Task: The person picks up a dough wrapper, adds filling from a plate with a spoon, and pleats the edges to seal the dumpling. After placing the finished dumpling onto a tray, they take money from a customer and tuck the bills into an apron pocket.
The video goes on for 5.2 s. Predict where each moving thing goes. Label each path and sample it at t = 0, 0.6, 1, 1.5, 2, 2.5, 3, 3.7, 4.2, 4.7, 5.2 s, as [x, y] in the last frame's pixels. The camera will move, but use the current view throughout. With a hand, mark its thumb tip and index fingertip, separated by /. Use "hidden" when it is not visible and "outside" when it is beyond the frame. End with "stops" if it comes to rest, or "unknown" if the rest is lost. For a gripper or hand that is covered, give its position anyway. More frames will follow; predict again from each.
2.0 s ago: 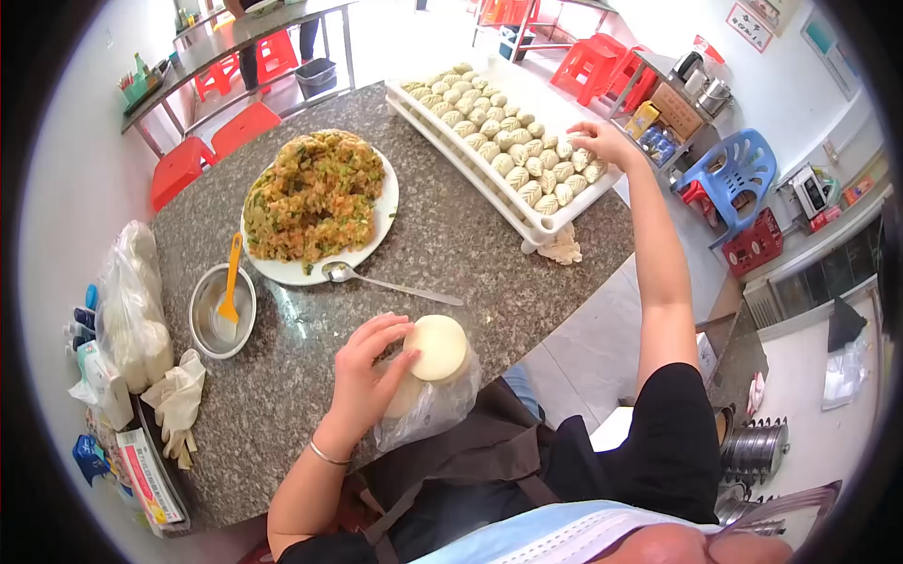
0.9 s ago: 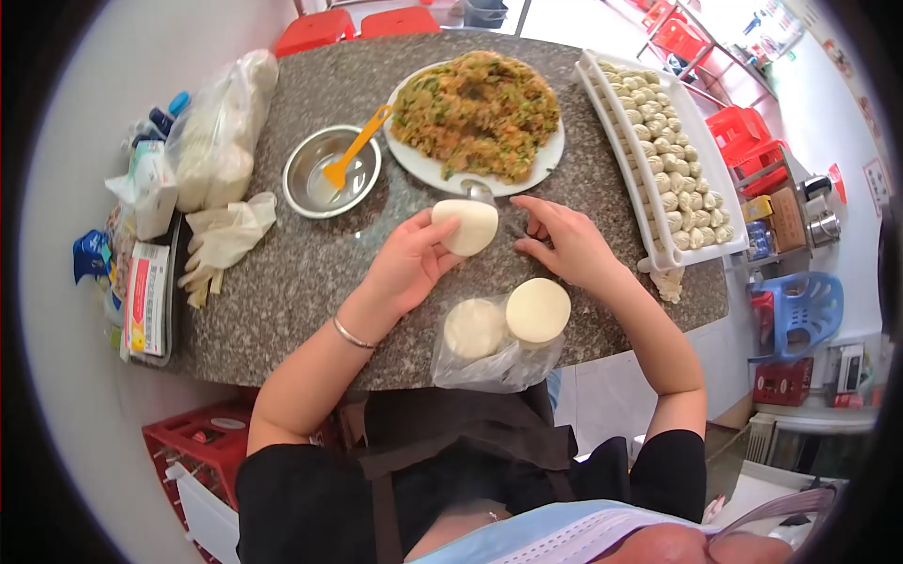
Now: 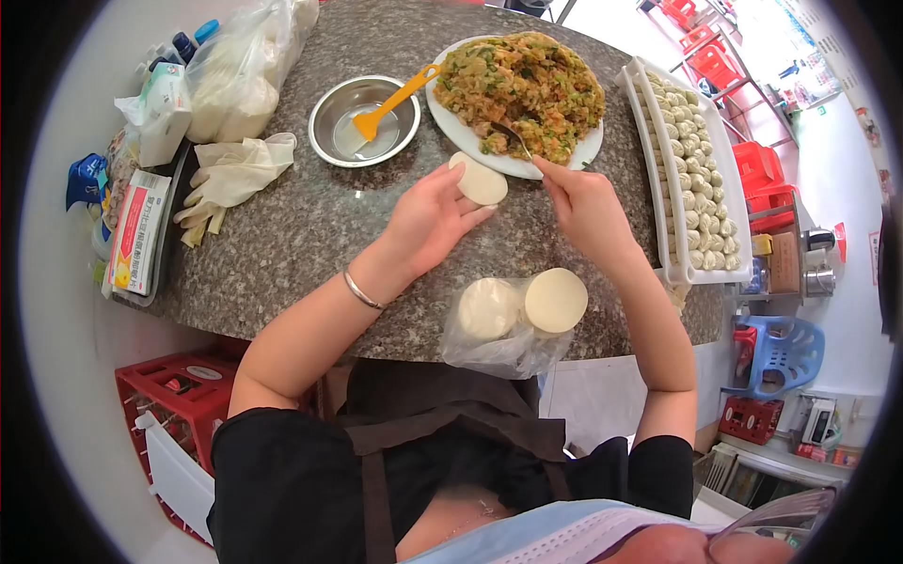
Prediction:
metal spoon: [526, 149] [516, 178] [524, 154] [503, 171] [526, 173] [516, 184] [524, 168] [515, 191] [506, 198] [534, 172] [536, 179]
round dough wrapper: [478, 179] [476, 169] [475, 173] [471, 171] [473, 175] [475, 179] [476, 178] [476, 177] [475, 170] [481, 160] [500, 161]
left hand: [457, 162]/[482, 158] [444, 147]/[478, 144] [443, 150]/[476, 149] [440, 145]/[472, 146] [442, 151]/[476, 152] [443, 149]/[479, 151] [443, 149]/[479, 152] [444, 151]/[478, 152] [445, 145]/[476, 147] [474, 174]/[473, 143] [485, 184]/[489, 161]
right hand: [550, 182]/[538, 160] [548, 217]/[531, 190] [547, 188]/[537, 167] [527, 202]/[516, 179] [549, 210]/[539, 186] [546, 218]/[534, 193] [550, 204]/[539, 182] [543, 226]/[526, 197] [541, 231]/[519, 201] [532, 180]/[529, 156] [524, 159]/[520, 160]

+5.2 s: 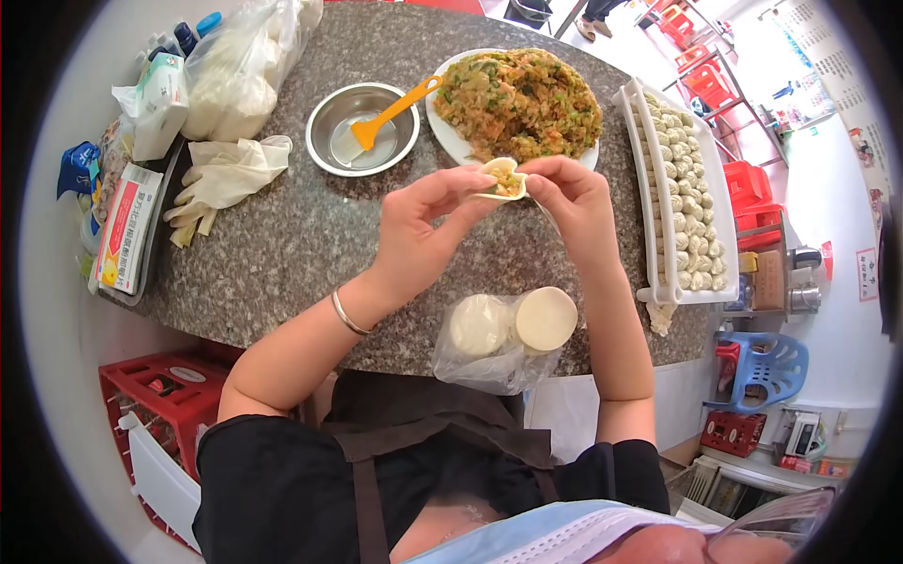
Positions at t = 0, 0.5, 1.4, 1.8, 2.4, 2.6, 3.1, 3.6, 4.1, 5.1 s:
round dough wrapper: [501, 180] [502, 193] [495, 201] [502, 208] [501, 213] [501, 208] [498, 214] [500, 215] [504, 219] [504, 209]
left hand: [486, 203]/[491, 181] [488, 210]/[495, 193] [489, 217]/[486, 203] [493, 218]/[495, 206] [493, 215]/[496, 201] [489, 205]/[491, 194] [484, 209]/[488, 193] [487, 209]/[492, 200] [493, 216]/[498, 207] [486, 208]/[500, 190]
right hand: [525, 179]/[520, 179] [520, 196]/[520, 195] [512, 210]/[517, 202] [514, 205]/[521, 200] [513, 206]/[516, 201] [516, 201]/[520, 195] [509, 204]/[512, 200] [509, 202]/[510, 198] [510, 207]/[515, 204] [521, 195]/[523, 192]

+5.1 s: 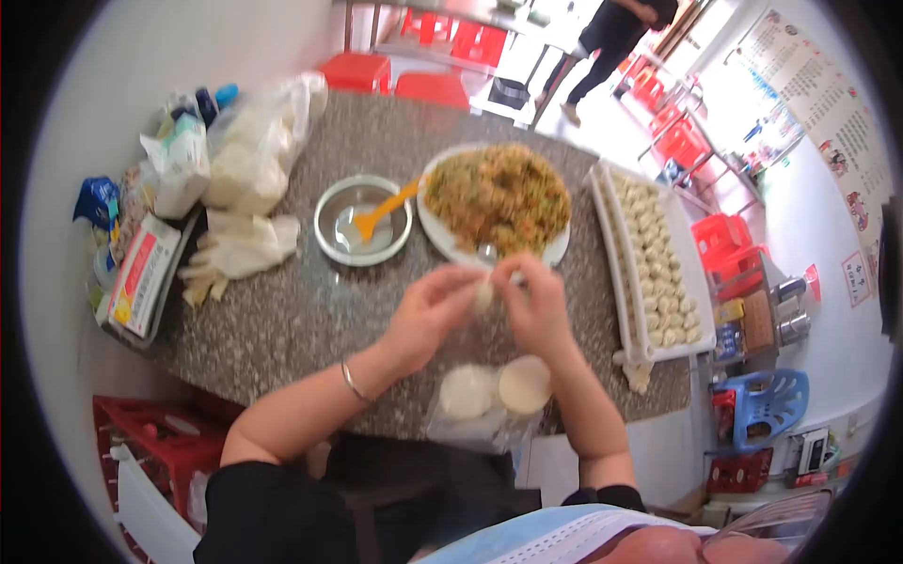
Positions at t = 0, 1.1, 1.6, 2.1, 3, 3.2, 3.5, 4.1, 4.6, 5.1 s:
round dough wrapper: [484, 292] [693, 281] [696, 291] hidden hidden hidden hidden hidden hidden hidden
left hand: [469, 291]/[480, 276] [520, 374]/[533, 355] [524, 387]/[533, 360] [513, 381]/[521, 371] [422, 477]/[441, 455] [450, 473]/[462, 470] [436, 457]/[468, 469] [398, 459]/[450, 478] [413, 465]/[459, 486] [444, 479]/[461, 484]
right hand: [497, 280]/[500, 277] [690, 276]/[698, 268] [695, 286]/[695, 274] [565, 355]/[562, 333] [557, 467]/[513, 475] [522, 456]/[481, 455] [540, 455]/[495, 458] [472, 518]/[456, 518] [468, 489]/[467, 489] [476, 498]/[475, 495]

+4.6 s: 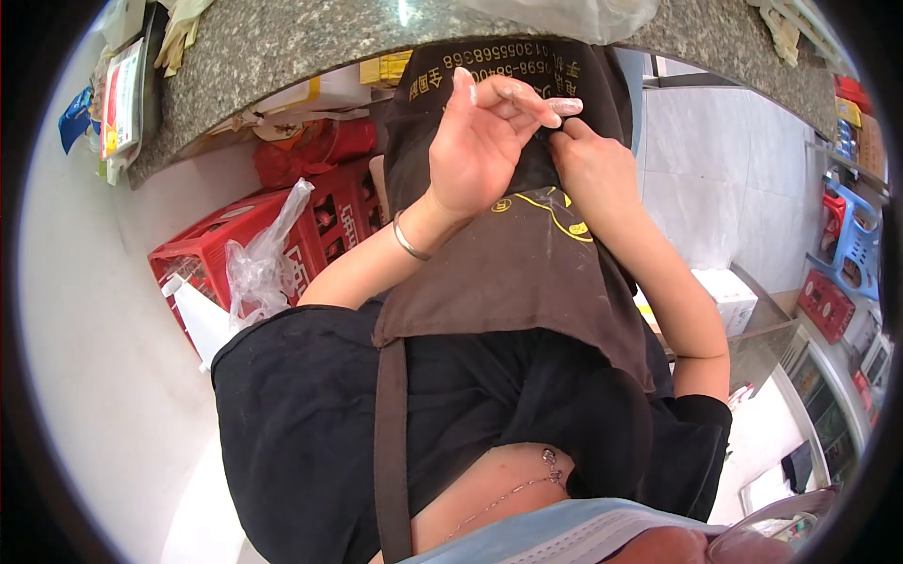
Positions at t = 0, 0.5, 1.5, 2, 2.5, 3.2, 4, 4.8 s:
purple banknote: hidden [558, 152] outside hidden hidden hidden hidden hidden
left hand: [440, 74]/[530, 104] [499, 88]/[535, 101] unknown
right hand: [565, 154]/[564, 155] [576, 160]/[573, 154] outside unknown

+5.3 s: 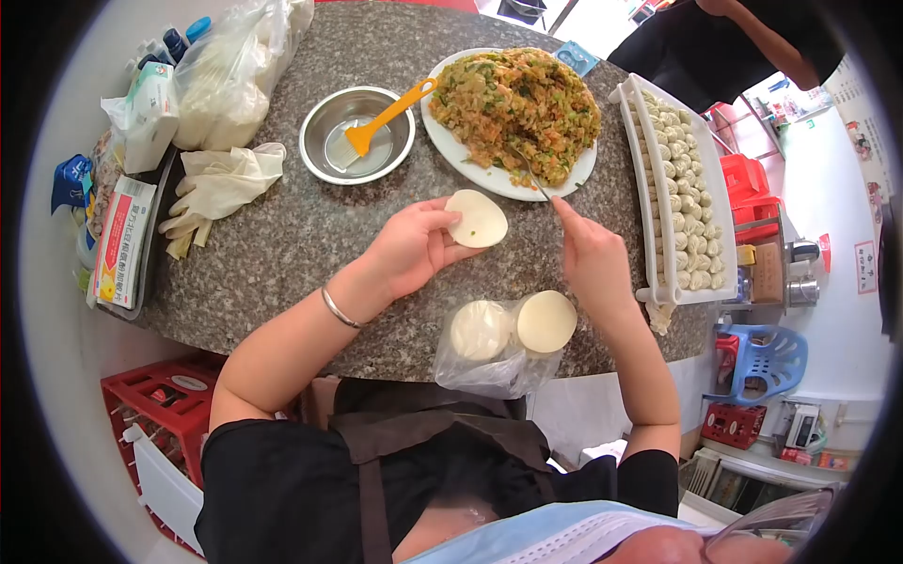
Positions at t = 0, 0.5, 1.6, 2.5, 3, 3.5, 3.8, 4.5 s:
metal spoon: [540, 188] [533, 193] [514, 187] [540, 178] [549, 185] [560, 194] stops
round dough wrapper: [476, 219] [471, 199] [455, 183] [435, 165] [515, 172] [505, 182] [518, 198] [513, 185]
left hand: [460, 215]/[477, 206] [445, 183]/[475, 178] [421, 161]/[458, 161] [443, 168]/[451, 149] [512, 198]/[514, 157] [496, 197]/[500, 177] [510, 216]/[519, 198] [503, 203]/[505, 186]
right hand: [572, 235]/[560, 199] [563, 236]/[547, 202] [548, 235]/[533, 203] [577, 221]/[563, 196] [545, 182]/[539, 168] [534, 193]/[533, 188] [535, 197]/[530, 195] [652, 61]/[622, 60]

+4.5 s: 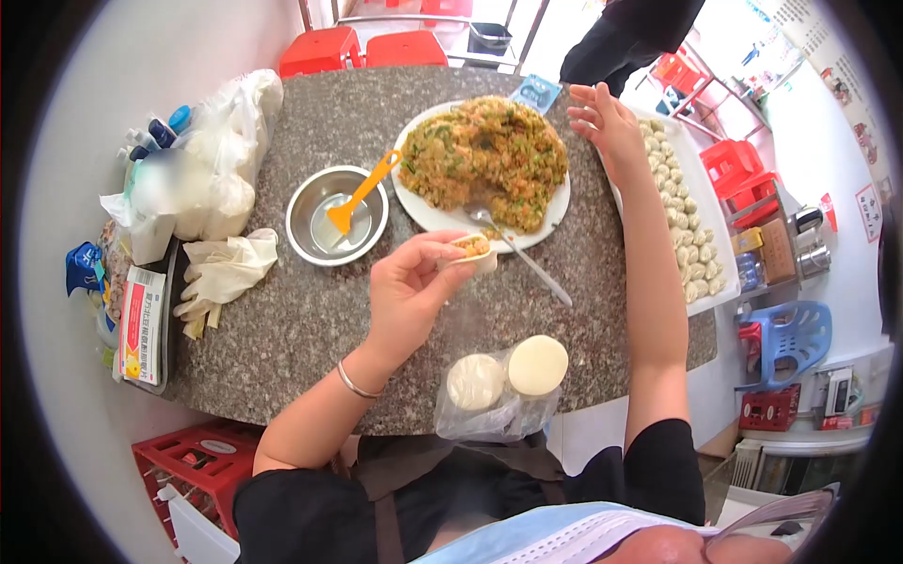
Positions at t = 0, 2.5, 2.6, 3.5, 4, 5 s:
round dough wrapper: [474, 251] hidden hidden [461, 250] [498, 230] [502, 246]

